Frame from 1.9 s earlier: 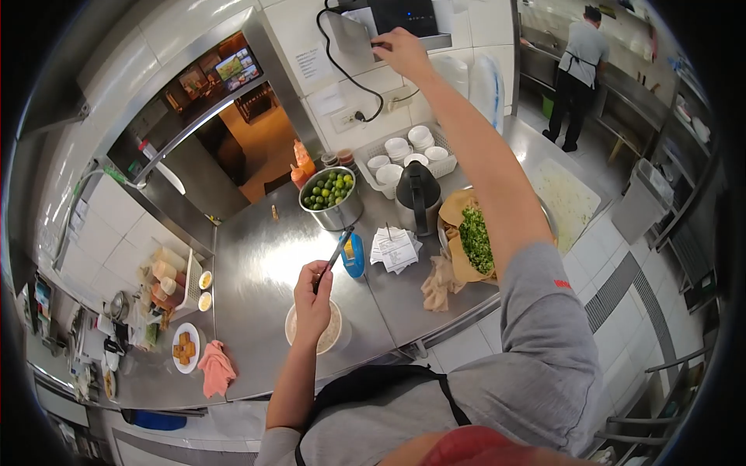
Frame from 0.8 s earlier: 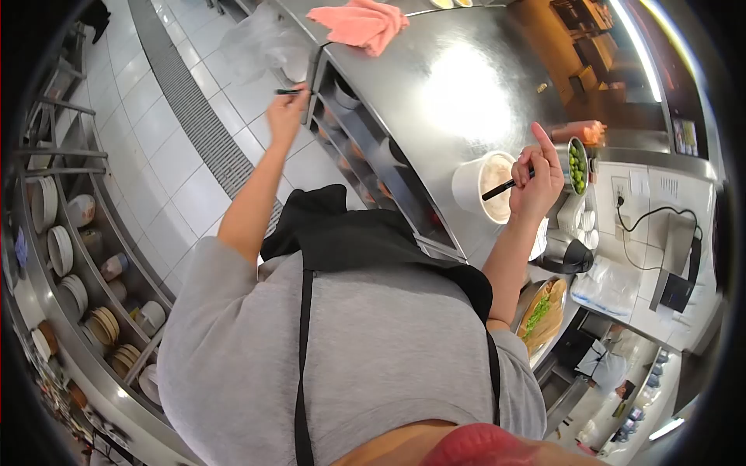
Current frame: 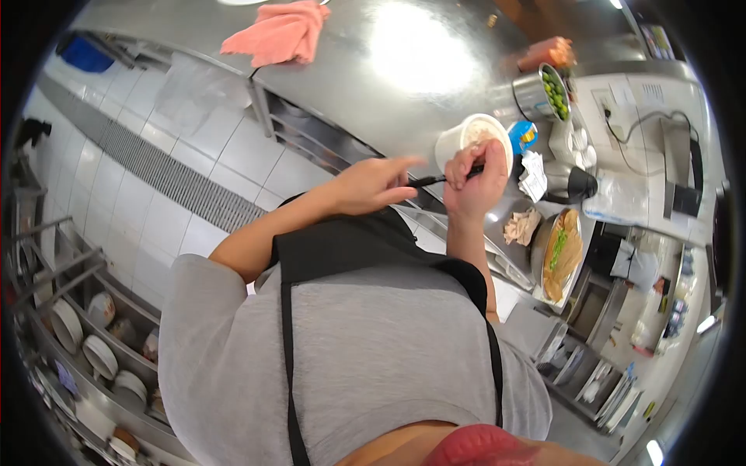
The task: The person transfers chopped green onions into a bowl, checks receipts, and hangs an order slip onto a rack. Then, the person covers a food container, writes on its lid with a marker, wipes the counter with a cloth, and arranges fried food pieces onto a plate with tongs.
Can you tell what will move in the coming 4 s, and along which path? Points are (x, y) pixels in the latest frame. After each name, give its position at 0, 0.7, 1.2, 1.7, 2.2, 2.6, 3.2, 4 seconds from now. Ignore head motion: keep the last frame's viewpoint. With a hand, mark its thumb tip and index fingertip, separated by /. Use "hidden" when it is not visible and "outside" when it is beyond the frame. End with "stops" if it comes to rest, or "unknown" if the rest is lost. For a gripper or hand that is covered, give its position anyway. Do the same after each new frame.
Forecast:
black marker: (443, 177) (555, 178) (525, 149) stops
left hand: (400, 176)/(405, 164) (465, 126)/(457, 137) (477, 124)/(461, 128) (473, 122)/(463, 127) stops
right hand: (495, 146)/(482, 151) (576, 177)/(551, 166) (505, 129)/(504, 140) (503, 129)/(500, 140) (504, 131)/(501, 144) stops

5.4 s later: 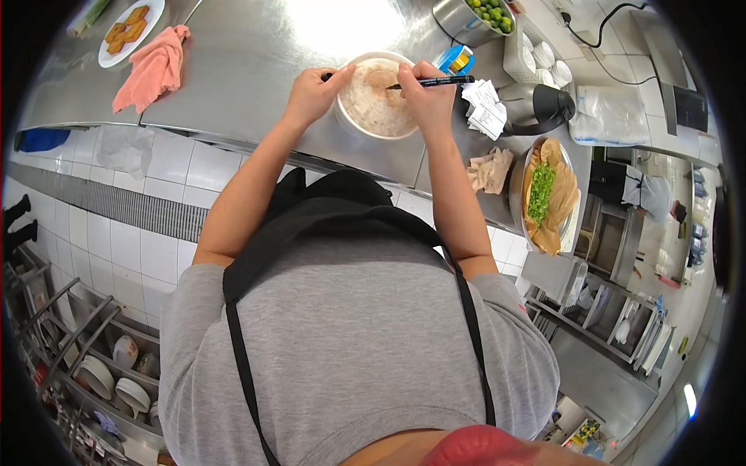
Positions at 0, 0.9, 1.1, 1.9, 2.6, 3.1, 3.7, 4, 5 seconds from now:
black marker: (434, 83) (440, 84) (444, 84) (443, 100) (422, 127) (702, 156) hidden hidden hidden
pink cloth: (153, 70) (153, 70) (153, 70) (153, 70) (153, 70) (153, 70) (153, 70) (153, 70) (131, 84)
left hand: (352, 70)/(349, 81) (350, 71)/(348, 81) (350, 71)/(349, 80) (338, 99)/(311, 116) (376, 127)/(373, 117) (348, 100)/(350, 81) (304, 130)/(300, 121) (300, 129)/(295, 121) (73, 217)/(73, 212)
right hand: (403, 69)/(409, 87) (413, 71)/(419, 89) (414, 70)/(420, 88) (435, 68)/(410, 79) (430, 125)/(428, 128) (701, 151)/(704, 150) unknown

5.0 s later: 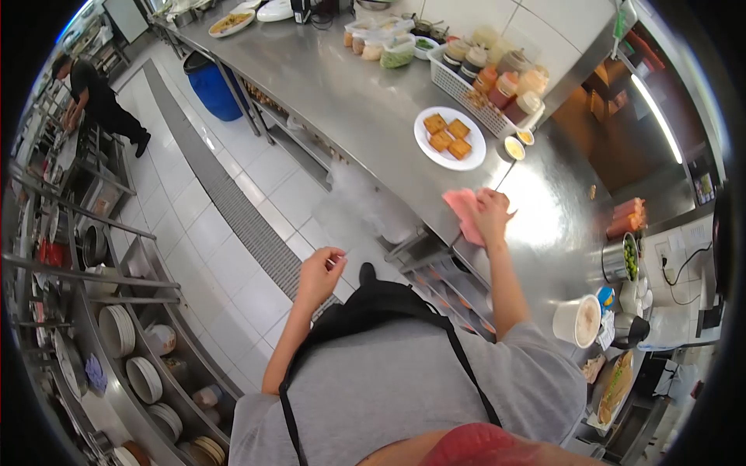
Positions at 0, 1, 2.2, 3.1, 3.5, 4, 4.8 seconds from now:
pink cloth: (469, 212) (469, 164) stops
metal tongs: hidden hidden hidden (480, 162) (477, 157) (471, 155) (453, 152)
left hand: (343, 262)/(340, 255) (297, 85)/(298, 84) (329, 68)/(332, 67) (417, 130)/(415, 126) (418, 131)/(418, 125) (410, 134)/(409, 128) (410, 134)/(409, 128)
right hand: (470, 201)/(479, 197) (403, 35)/(407, 31) (417, 30)/(430, 23) (477, 171)/(492, 165) (478, 165)/(489, 157) (471, 162)/(484, 158) (452, 159)/(465, 157)

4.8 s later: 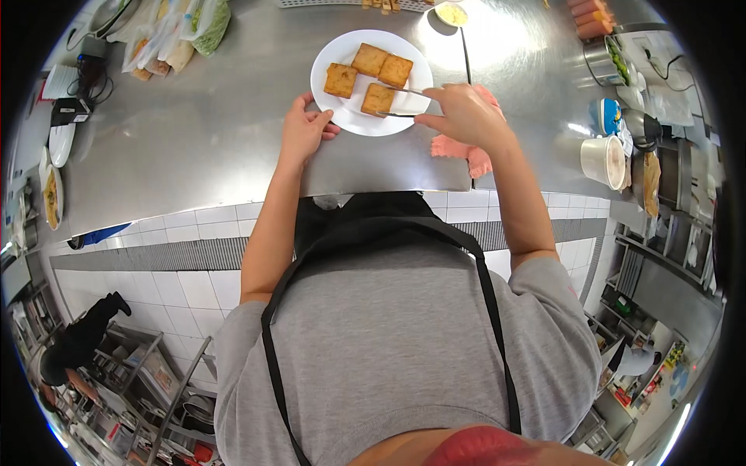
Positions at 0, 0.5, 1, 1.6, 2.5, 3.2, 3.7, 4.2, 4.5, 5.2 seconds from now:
pink cloth: (466, 149) (466, 149) (466, 149) (466, 149) (466, 149) (439, 93) (415, 70) (425, 88) (422, 106) (431, 96)
round white plate: (371, 83) (368, 81) (363, 82) (360, 80) (350, 80) (343, 80) (332, 106) (331, 106) (333, 105) (336, 98)
metal tongs: (411, 104) (393, 93) (376, 87) outside hidden hidden hidden hidden hidden hidden
fried square piece: (369, 59) (369, 59) (369, 59) (369, 59) (351, 59) (335, 60) (343, 85) (344, 87) (344, 87) (345, 77)
fried square piece: (340, 79) (340, 79) (354, 90) (357, 87) (337, 83) (320, 80) stops
fried square piece: (395, 71) (395, 71) (395, 71) (395, 71) (378, 73) (363, 75) (347, 115) (346, 116) (346, 116) (353, 106)
fried square piece: (378, 100) (382, 97) (382, 97) (382, 97) (363, 96) (347, 96) (317, 118) (316, 117) (316, 117) (324, 112)
right hand: (422, 120)/(427, 95) (406, 109)/(415, 80) (384, 97)/(396, 82) (370, 13)/outside unknown

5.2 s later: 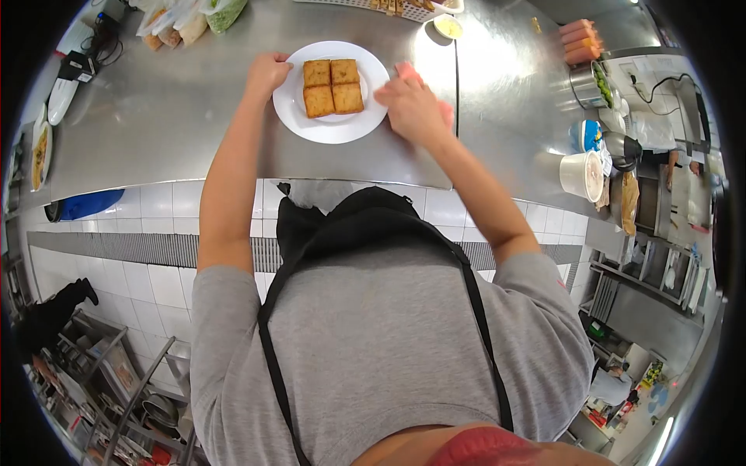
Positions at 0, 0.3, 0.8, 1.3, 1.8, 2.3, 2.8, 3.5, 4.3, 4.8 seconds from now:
pink cloth: (422, 96) (387, 149) (417, 132) (401, 143) (459, 143) stops
round white plate: (331, 92) (333, 88) (342, 90) (370, 77) stops
fried square piece: (344, 71) (342, 66) (333, 69) (375, 59) stops
fried square piece: (317, 73) (315, 71) (321, 91) (350, 72) stops
fried square piece: (347, 98) (350, 92) (361, 80) (390, 79) stops
fried square piece: (318, 101) (321, 98) (350, 103) (365, 92) stops
wooden clothespin: (536, 26) (536, 26) (536, 26) (536, 26) (536, 26) (536, 26) (528, 17) outside hidden hidden
left hand: (290, 66)/(288, 60) (287, 68)/(285, 63) (297, 107)/(300, 114) (355, 121)/(369, 127) (304, 98)/(306, 105) (318, 113)/(315, 116) (319, 111)/(315, 115) (323, 121)/(317, 123) (324, 129)/(319, 130) (284, 95)/(285, 86)
right hand: (394, 103)/(379, 97) (373, 168)/(367, 167) (386, 143)/(378, 134) (383, 147)/(382, 138) (524, 62)/(523, 63) (529, 24)/(542, 25) (529, 22)/(530, 19) (380, 0)/outside (308, 49)/(321, 47) (248, 137)/(246, 126)

